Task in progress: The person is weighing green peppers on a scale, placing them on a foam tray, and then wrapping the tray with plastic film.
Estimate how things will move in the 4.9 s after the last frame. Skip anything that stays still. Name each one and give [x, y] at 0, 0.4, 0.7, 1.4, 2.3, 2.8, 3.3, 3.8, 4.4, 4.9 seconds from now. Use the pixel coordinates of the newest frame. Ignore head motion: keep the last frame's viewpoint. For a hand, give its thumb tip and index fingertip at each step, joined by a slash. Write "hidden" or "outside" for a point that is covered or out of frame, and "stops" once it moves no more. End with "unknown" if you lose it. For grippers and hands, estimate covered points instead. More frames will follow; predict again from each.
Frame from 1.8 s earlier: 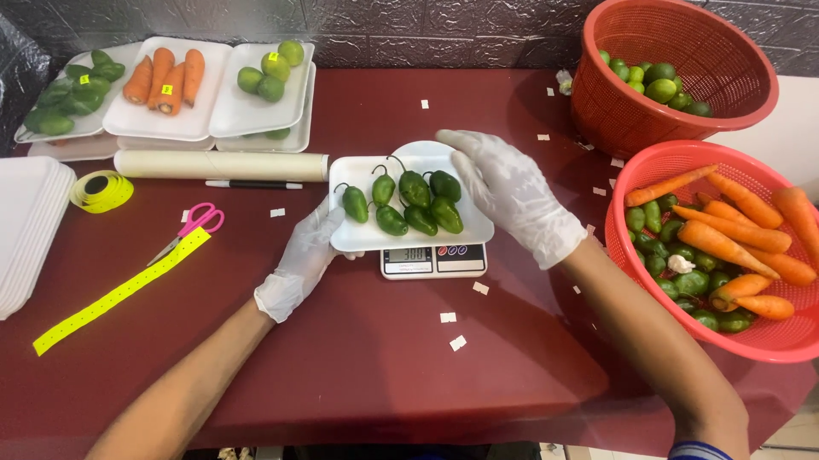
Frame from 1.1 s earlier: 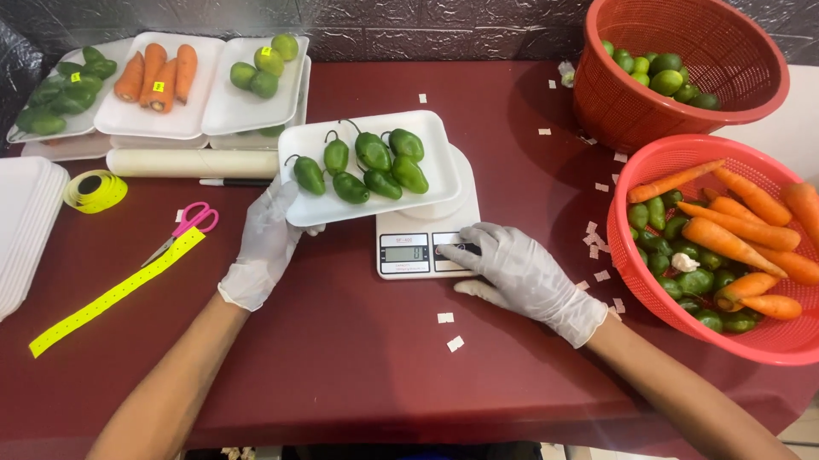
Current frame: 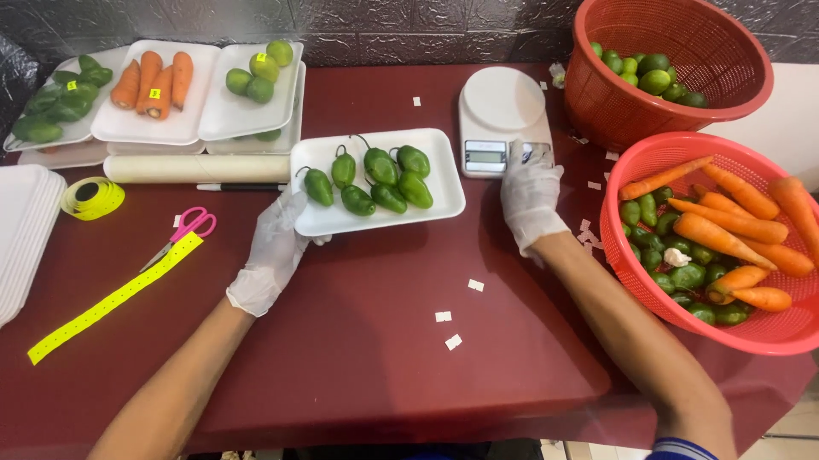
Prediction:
white foam tray of green peppers: [377, 181] [403, 202] [414, 224] [409, 234] [413, 235] [412, 234] [415, 234] [416, 238] [446, 248] [472, 250]
white digital kitchen scale: [504, 123] [519, 98] stops
left hand: [302, 194]/[316, 186] [333, 208]/[347, 197] [350, 223]/[362, 213] [365, 253]/[359, 218] [376, 261]/[364, 226] [378, 260]/[366, 225] [363, 242]/[353, 210] [352, 232]/[345, 196] [386, 279]/[388, 270] [396, 304]/[397, 287]
right hand: [522, 171]/[520, 144] [535, 141]/[536, 122] [457, 188]/[456, 152] [409, 273]/[393, 197] [409, 273]/[394, 204] [410, 272]/[396, 202] [437, 211]/[430, 160] [457, 265]/[460, 271] [494, 275]/[495, 254] [518, 263]/[519, 247]

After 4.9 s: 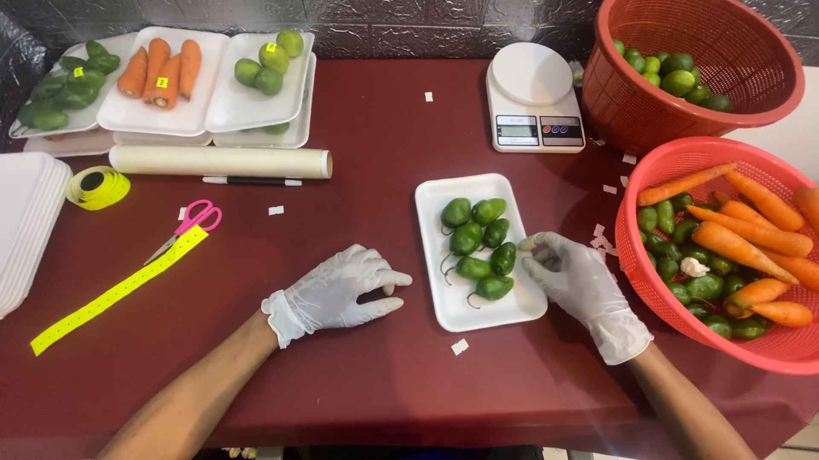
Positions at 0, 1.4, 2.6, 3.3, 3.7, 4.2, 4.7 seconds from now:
white foam tray of green peppers: [479, 252] [530, 231] [552, 219] stops
roll of plastic film: [220, 161] [220, 161] [220, 163] [216, 169] [210, 179] [220, 181] [246, 197]
left hand: [400, 305]/[401, 288] [398, 304]/[400, 288] [269, 189]/[272, 144] [272, 195]/[264, 149] [265, 201]/[263, 159] [323, 206]/[321, 181] [338, 214]/[336, 187]
right hand: [526, 267]/[528, 250] [474, 316]/[464, 276] [479, 285]/[486, 227] [454, 274]/[450, 207] [377, 221]/[366, 166] [347, 212]/[343, 183] [365, 180]/[362, 174]

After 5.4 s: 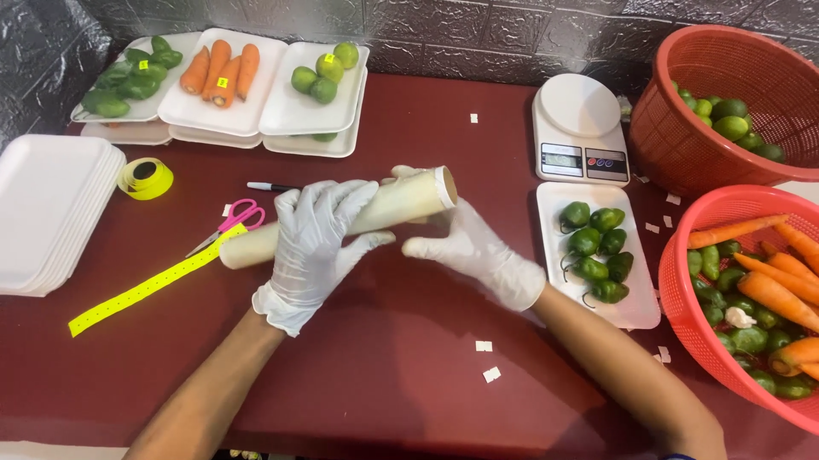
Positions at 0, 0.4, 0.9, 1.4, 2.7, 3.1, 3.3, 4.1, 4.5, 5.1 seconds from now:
roll of plastic film: [340, 217] [400, 248] [436, 277] [454, 310] [455, 188] [435, 206] [429, 191] stops
left hand: [390, 233]/[378, 183] [387, 242]/[382, 198] [397, 239]/[401, 218] [364, 217]/[382, 213] [367, 241]/[401, 194] [382, 247]/[413, 243] [383, 242]/[407, 214] [396, 250]/[402, 198] stops
right hand: [389, 248]/[395, 182] [453, 175]/[416, 175] [433, 162]/[410, 188] [388, 244]/[395, 239] [533, 106]/[520, 94] [504, 136]/[481, 102] [504, 122]/[502, 112] [508, 120]/[504, 127] [518, 123]/[510, 129] [514, 119]/[511, 125]

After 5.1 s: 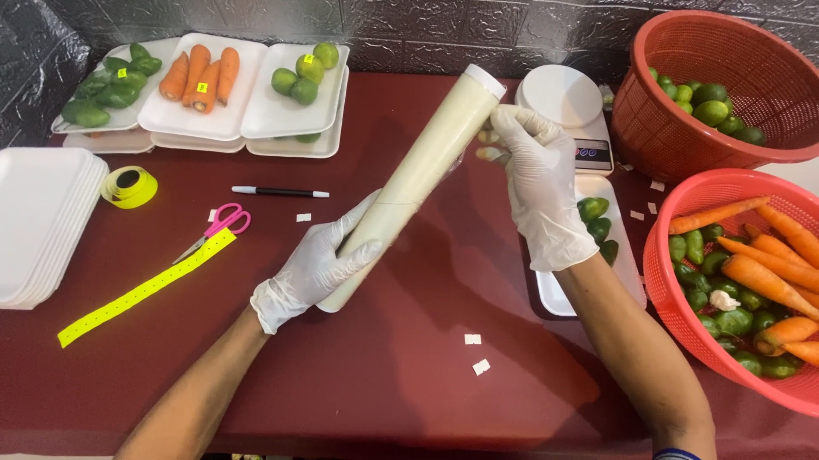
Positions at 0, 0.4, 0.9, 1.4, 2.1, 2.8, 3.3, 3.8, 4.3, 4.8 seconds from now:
roll of plastic film: [412, 188] [416, 183] [413, 182] [405, 174] [399, 161] [385, 152] [397, 164] [388, 152] [394, 158] [390, 152]
left hand: [384, 246]/[384, 191] [382, 241]/[386, 189] [377, 241]/[386, 197] [375, 234]/[377, 187] [371, 227]/[368, 181] [362, 220]/[359, 176] [364, 226]/[374, 189] [365, 221]/[357, 172] [369, 226]/[364, 181] [372, 229]/[357, 174]
right hand: [493, 110]/[490, 116] [497, 110]/[497, 116] [500, 104]/[497, 108] [448, 146]/[444, 150] [428, 160]/[416, 161] [412, 172]/[403, 173] [385, 204]/[386, 180] [386, 200]/[387, 194] [404, 197]/[399, 201] [393, 197]/[393, 191]

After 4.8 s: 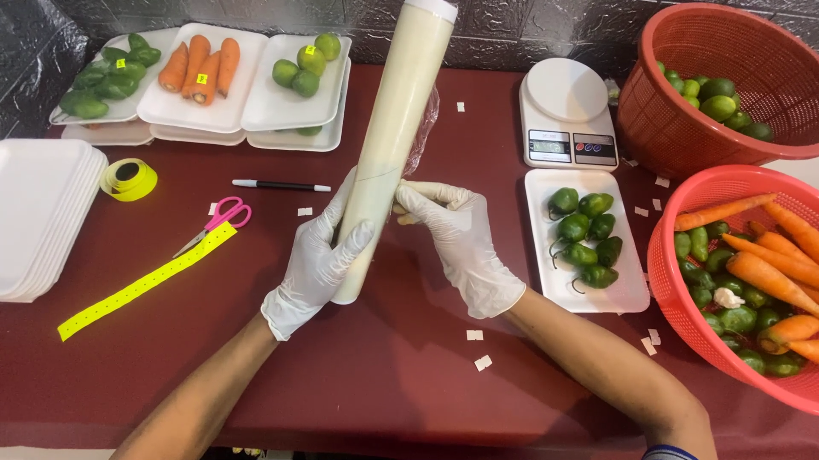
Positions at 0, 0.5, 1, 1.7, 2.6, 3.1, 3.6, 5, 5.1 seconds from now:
roll of plastic film: [393, 146] [404, 156] [389, 148] [366, 138] [362, 138] [365, 138] [357, 145] [386, 172] [398, 181]
left hand: [374, 224]/[359, 168] [380, 229]/[371, 177] [369, 219]/[365, 176] [355, 209]/[355, 172] [355, 213]/[351, 172] [356, 215]/[353, 173] [369, 229]/[366, 193] [380, 252]/[386, 231] [387, 256]/[390, 233]
right hand: [396, 191]/[396, 185] [407, 194]/[400, 200] [391, 195]/[387, 187] [358, 233]/[370, 213] [372, 219]/[373, 224] [374, 209]/[373, 204] [393, 198]/[390, 196] [454, 136]/[409, 147] [447, 141]/[411, 150]

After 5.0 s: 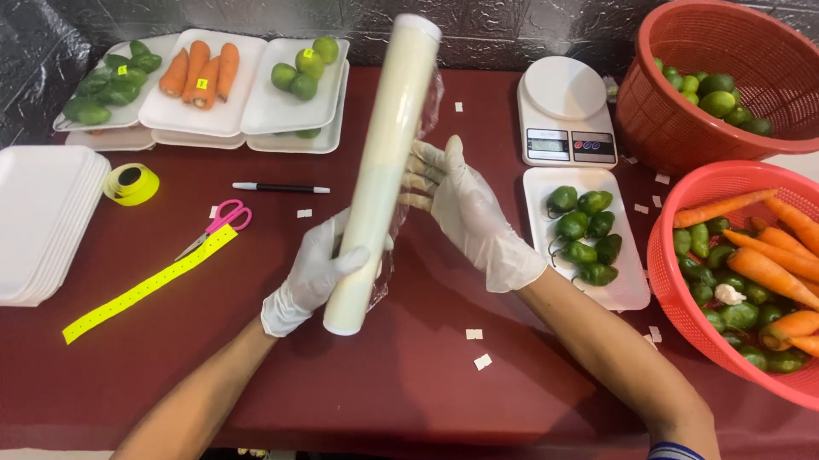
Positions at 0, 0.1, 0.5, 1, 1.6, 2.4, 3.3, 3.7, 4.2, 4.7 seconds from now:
roll of plastic film: [383, 172] [395, 181] [398, 180] [394, 186] [405, 202] [390, 206] [396, 203] [376, 199] [314, 169] [291, 161]
left hand: [377, 252]/[384, 231] [384, 256]/[388, 233] [389, 261]/[393, 229] [382, 252]/[395, 228] [415, 275]/[403, 241] [378, 269]/[390, 235] [395, 272]/[391, 244] [386, 241]/[387, 237] [333, 194]/[339, 195] [296, 176]/[310, 178]
right hand: [449, 135]/[406, 147] [443, 141]/[408, 150] [461, 145]/[438, 155] [443, 168]/[427, 182] [443, 173]/[431, 190] [479, 131]/[429, 151] [486, 121]/[484, 143] [478, 126]/[460, 142] [354, 246]/[349, 248] [375, 235]/[373, 227]

